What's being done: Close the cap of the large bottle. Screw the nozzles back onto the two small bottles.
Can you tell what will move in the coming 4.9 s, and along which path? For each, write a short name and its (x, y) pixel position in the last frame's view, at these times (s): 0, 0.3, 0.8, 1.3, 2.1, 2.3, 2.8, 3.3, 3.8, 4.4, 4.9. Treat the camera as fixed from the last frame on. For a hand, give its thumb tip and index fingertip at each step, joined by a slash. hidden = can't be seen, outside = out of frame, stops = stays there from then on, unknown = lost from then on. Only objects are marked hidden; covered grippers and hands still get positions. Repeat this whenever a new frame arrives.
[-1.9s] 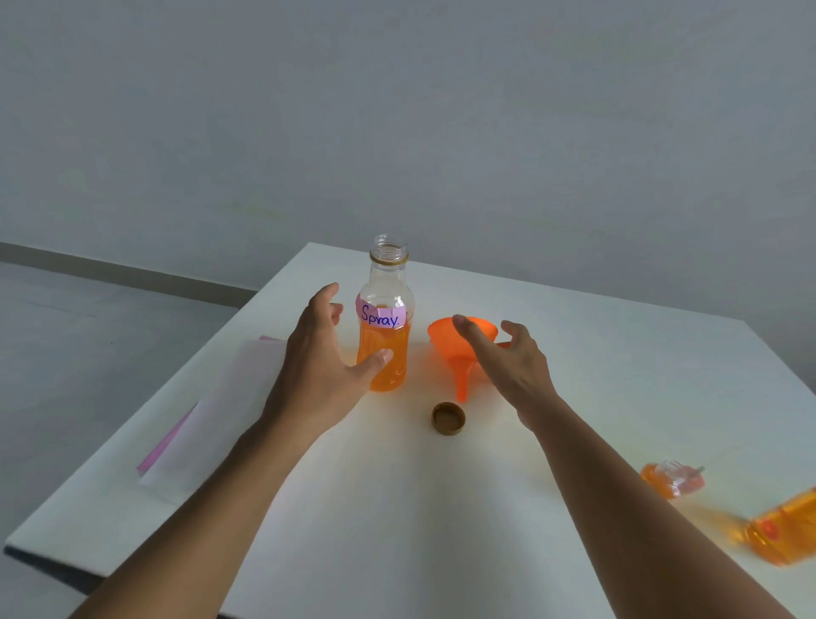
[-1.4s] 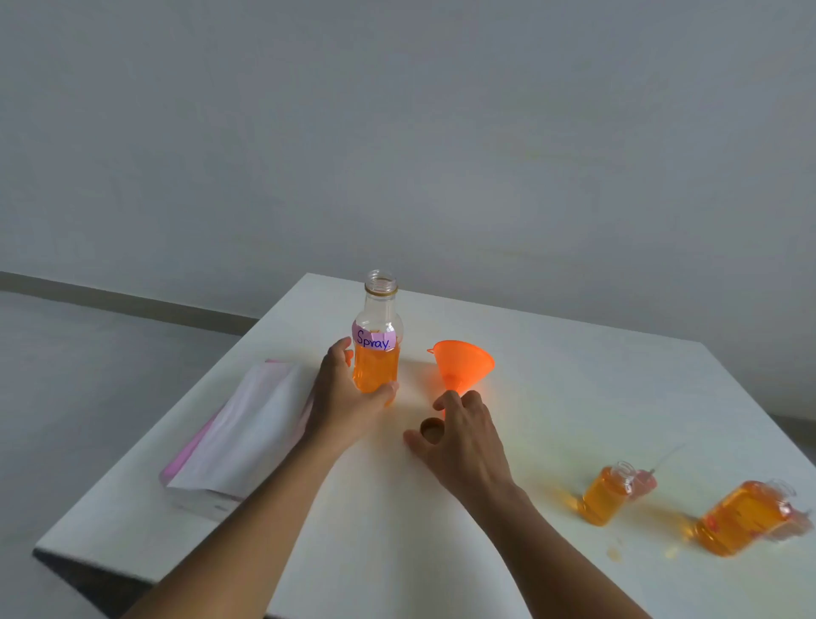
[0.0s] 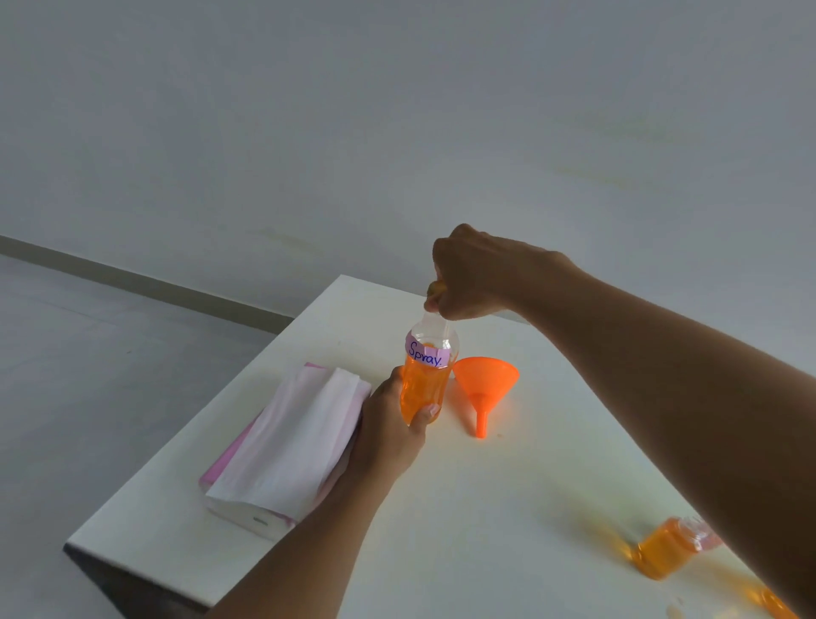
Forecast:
smaller plain spray bottle: (668, 546) (668, 546) (668, 546) (668, 546) (668, 546) (672, 543) (607, 502) (608, 504) (634, 532) (650, 546) (640, 545)
pink spray nozzle with tube: (709, 540) (709, 540) (709, 540) (709, 540) (709, 540) (712, 541) (751, 533) (783, 532) (709, 524) (718, 538) (703, 536)
clear nozzle cover: hidden hidden hidden hidden hidden hidden hidden (806, 540) (771, 537) (735, 534) (722, 532)
left hand: (435, 401)/(410, 371) (436, 399)/(408, 366) (439, 401)/(405, 367) (445, 428)/(390, 384) (675, 567)/(667, 505) (705, 569)/(678, 519) (644, 528)/(619, 486) (645, 533)/(624, 491) (678, 564)/(659, 515) (686, 571)/(682, 538) (678, 574)/(672, 540)
right hand: (431, 296)/(465, 291) (419, 294)/(453, 296) (426, 269)/(471, 301) (543, 271)/(551, 326) (712, 575)/(732, 553) (700, 535)/(709, 527) (737, 529)/(743, 527) (759, 545)/(765, 512) (706, 538)/(685, 510) (714, 550)/(698, 529) (714, 566)/(702, 518)

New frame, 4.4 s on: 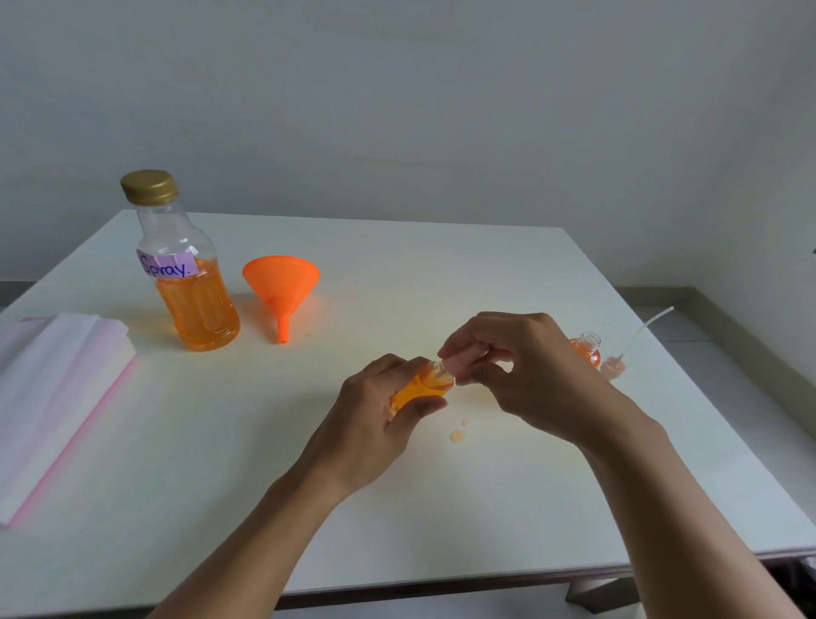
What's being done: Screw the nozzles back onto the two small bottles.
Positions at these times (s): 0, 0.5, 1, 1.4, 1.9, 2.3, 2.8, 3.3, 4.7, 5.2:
smaller plain spray bottle: (422, 387) (416, 389) (417, 393) (419, 393) (426, 411) (430, 398) (419, 394) (429, 377) (438, 371) (438, 371)
pink spray nozzle with tube: (464, 360) (457, 363) (464, 363) (459, 371) (465, 401) (469, 370) (459, 364) (439, 342) stops
patterned spray bottle: (584, 352) (584, 352) (584, 352) (584, 352) (584, 352) (584, 352) (584, 352) (584, 352) (513, 414) (442, 413)
pale white spray nozzle with tube: (613, 368) (613, 368) (613, 368) (613, 368) (613, 368) (613, 368) (613, 368) (613, 368) (680, 353) (635, 360)
clear nozzle cover: (478, 351) (472, 353) (476, 357) (477, 358) (479, 359) (481, 360) (471, 351) (441, 327) stops
left hand: (441, 397)/(442, 371) (436, 402)/(437, 375) (441, 403)/(438, 372) (440, 404)/(437, 370) (449, 429)/(442, 384) (445, 411)/(453, 392) (450, 407)/(445, 375) (453, 384)/(438, 356) (537, 444)/(512, 392) (476, 436)/(456, 381)
right hand: (466, 371)/(447, 358) (449, 384)/(446, 346) (435, 369)/(452, 371) (440, 357)/(461, 368) (442, 361)/(467, 393) (449, 369)/(461, 390) (432, 357)/(471, 403) (523, 424)/(569, 449) (660, 341)/(634, 342) (601, 378)/(606, 347)

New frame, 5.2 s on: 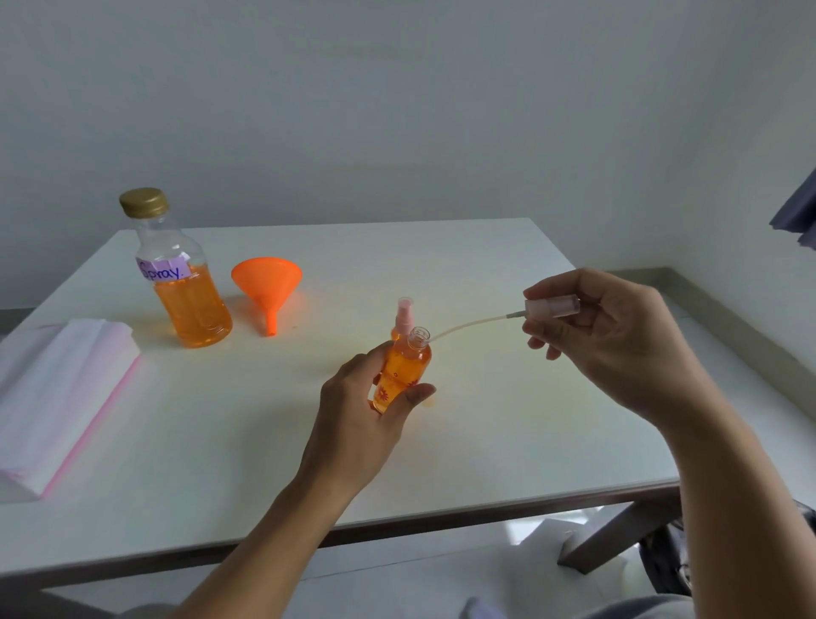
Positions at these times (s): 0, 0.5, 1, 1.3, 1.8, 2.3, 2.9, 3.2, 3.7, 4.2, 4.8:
patterned spray bottle: (402, 370) (414, 372) (442, 381) (442, 379) (447, 381) (446, 381) (449, 383) (447, 372) (442, 383) (462, 395) (473, 367)
pale white spray nozzle with tube: (548, 309) (566, 302) (485, 353) (488, 347) (496, 354) (493, 353) (503, 349) (496, 335) (475, 344) (464, 340) (482, 327)
clear nozzle cover: (567, 305) (585, 298) (500, 346) (502, 337) (504, 342) (506, 346) (514, 343) (507, 326) (542, 290) (527, 355) (558, 327)
left hand: (433, 388)/(414, 346) (441, 389)/(415, 342) (466, 399)/(449, 350) (467, 400)/(442, 342) (468, 404)/(451, 355) (467, 403)/(450, 355) (473, 401)/(461, 361) (474, 398)/(452, 346) (468, 398)/(448, 359) (488, 404)/(463, 317) (498, 356)/(494, 300)
right hand: (529, 329)/(531, 303) (541, 325)/(544, 293) (468, 363)/(459, 346) (476, 353)/(479, 332) (473, 346)/(479, 359) (472, 358)/(476, 364) (472, 342)/(499, 384) (479, 336)/(490, 349) (538, 297)/(534, 299) (519, 358)/(520, 352) (552, 328)/(555, 327)

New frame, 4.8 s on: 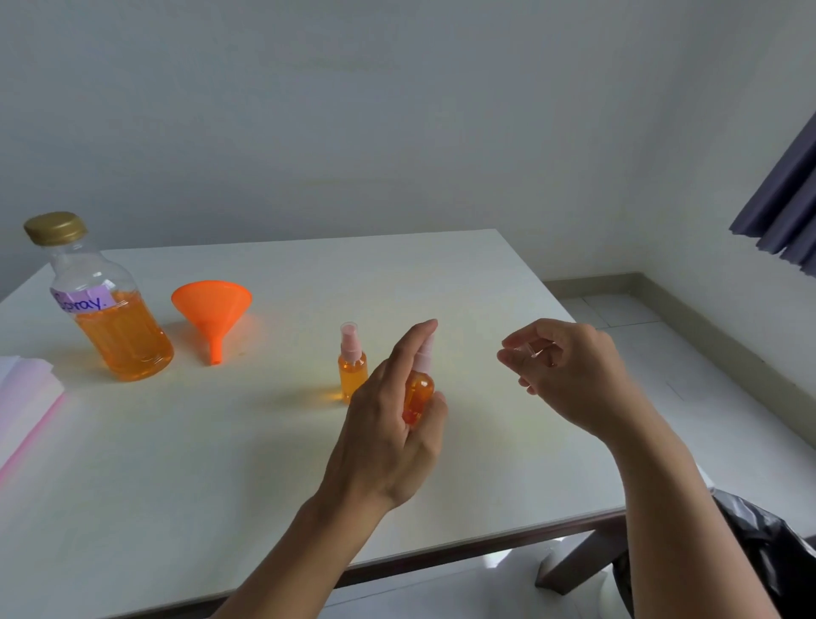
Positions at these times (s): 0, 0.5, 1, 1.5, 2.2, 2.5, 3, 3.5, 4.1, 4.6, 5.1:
smaller plain spray bottle: (353, 376) (353, 376) (353, 376) (353, 376) (353, 376) (353, 376) (346, 383) (335, 383) (345, 390) (346, 394) (354, 400)
pink spray nozzle with tube: (351, 345) (351, 345) (351, 345) (351, 345) (351, 345) (351, 345) (352, 344) (350, 341) (366, 368) (362, 358) (354, 354)
patterned spray bottle: (416, 398) (441, 365) (424, 379) (396, 407) (238, 396) (115, 392) (88, 385) stops
pale white spray nozzle with tube: (423, 355) (445, 336) (441, 344) (425, 375) (246, 342) (88, 337) (71, 340) (60, 345) stops
clear nozzle cover: (509, 350) (527, 344) (501, 323) (441, 363) (249, 324) (81, 321) (66, 326) (49, 334) stops
clear nozzle cover: (349, 332) (349, 332) (349, 332) (349, 332) (349, 332) (349, 332) (353, 331) (354, 329) (374, 358) (427, 320) (449, 322)
left hand: (443, 385)/(438, 324) (452, 344)/(451, 307) (468, 368)/(438, 340) (444, 422)/(421, 377) (268, 373)/(263, 351) (114, 351)/(108, 355) (109, 355)/(81, 346) (221, 383)/(194, 334) (351, 407)/(356, 357) (353, 403)/(362, 353) (372, 401)/(357, 320)
right hand: (504, 349)/(507, 348) (521, 343)/(526, 345) (490, 335)/(492, 317) (445, 370)/(426, 353) (445, 342)/(437, 307) (377, 369)/(371, 353) (329, 347)/(345, 342) (324, 351)/(336, 358) (367, 366)/(361, 370) (420, 325)/(416, 326) (443, 325)/(441, 325)

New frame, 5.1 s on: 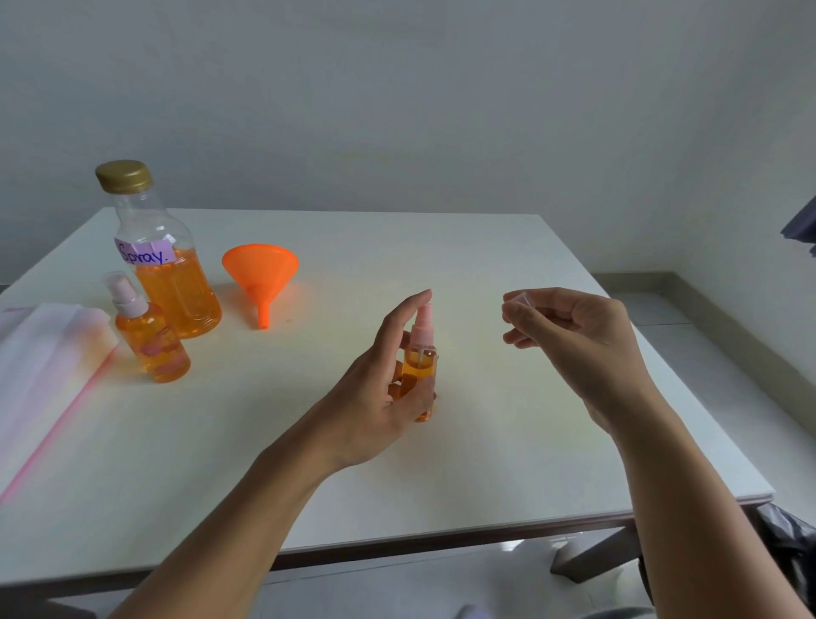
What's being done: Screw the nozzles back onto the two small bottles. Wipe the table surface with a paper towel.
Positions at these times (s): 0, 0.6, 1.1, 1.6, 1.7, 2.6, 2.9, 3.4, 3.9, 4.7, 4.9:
smaller plain spray bottle: (418, 374) (401, 364) (404, 350) (414, 368) (410, 368) (175, 394) (128, 405) stops
pink spray nozzle with tube: (422, 328) (412, 331) (419, 324) (442, 339) (438, 344) (166, 350) (103, 367) stops
clear nozzle cover: (519, 303) (518, 300) (524, 303) (468, 319) (454, 332) (168, 332) (104, 351) (92, 349) stops
white paper towel: (38, 376) (38, 376) (38, 376) (38, 376) (38, 376) (38, 376) (38, 376) (38, 376) (32, 365) (276, 465) (352, 448)
left hand: (437, 377)/(430, 293) (426, 345)/(429, 307) (425, 328)/(422, 315) (441, 369)/(432, 338) (435, 371)/(433, 338) (197, 375)/(173, 356) (148, 385)/(102, 355) outside outside (175, 471)/(211, 463) (246, 407)/(281, 405)
right hand: (513, 305)/(509, 305) (509, 305)/(507, 305) (515, 305)/(512, 308) (463, 328)/(462, 307) (459, 338)/(452, 317) (349, 385)/(327, 378) (285, 453)/(277, 433) (288, 456)/(272, 422) (275, 463)/(260, 415) (272, 490)/(242, 408) (340, 424)/(339, 438)

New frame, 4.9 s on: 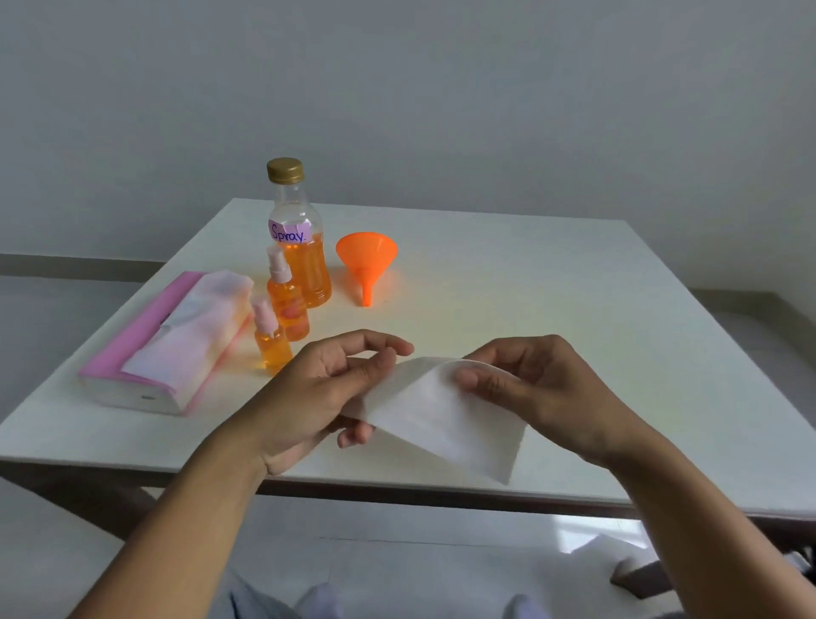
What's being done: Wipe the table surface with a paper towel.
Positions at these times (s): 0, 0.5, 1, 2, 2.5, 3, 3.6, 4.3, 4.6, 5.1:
white paper towel: (444, 415) (525, 398) (492, 396) (570, 326) (475, 314) (444, 319) (570, 311) (626, 339) (461, 338) (637, 341)
left hand: (392, 352)/(412, 357) (487, 350)/(482, 375) (409, 364)/(395, 342) (393, 360)/(389, 328) (390, 359)/(386, 325) (388, 364)/(387, 330) (387, 364)/(386, 330) (387, 369)/(386, 339) stops
right hand: (464, 375)/(458, 389) (545, 371)/(552, 379) (505, 404)/(474, 364) (593, 349)/(557, 312) (455, 317)/(425, 286) (423, 324)/(385, 310) (602, 344)/(560, 304) (631, 357)/(609, 327) (442, 368)/(429, 327) (621, 350)/(616, 323)

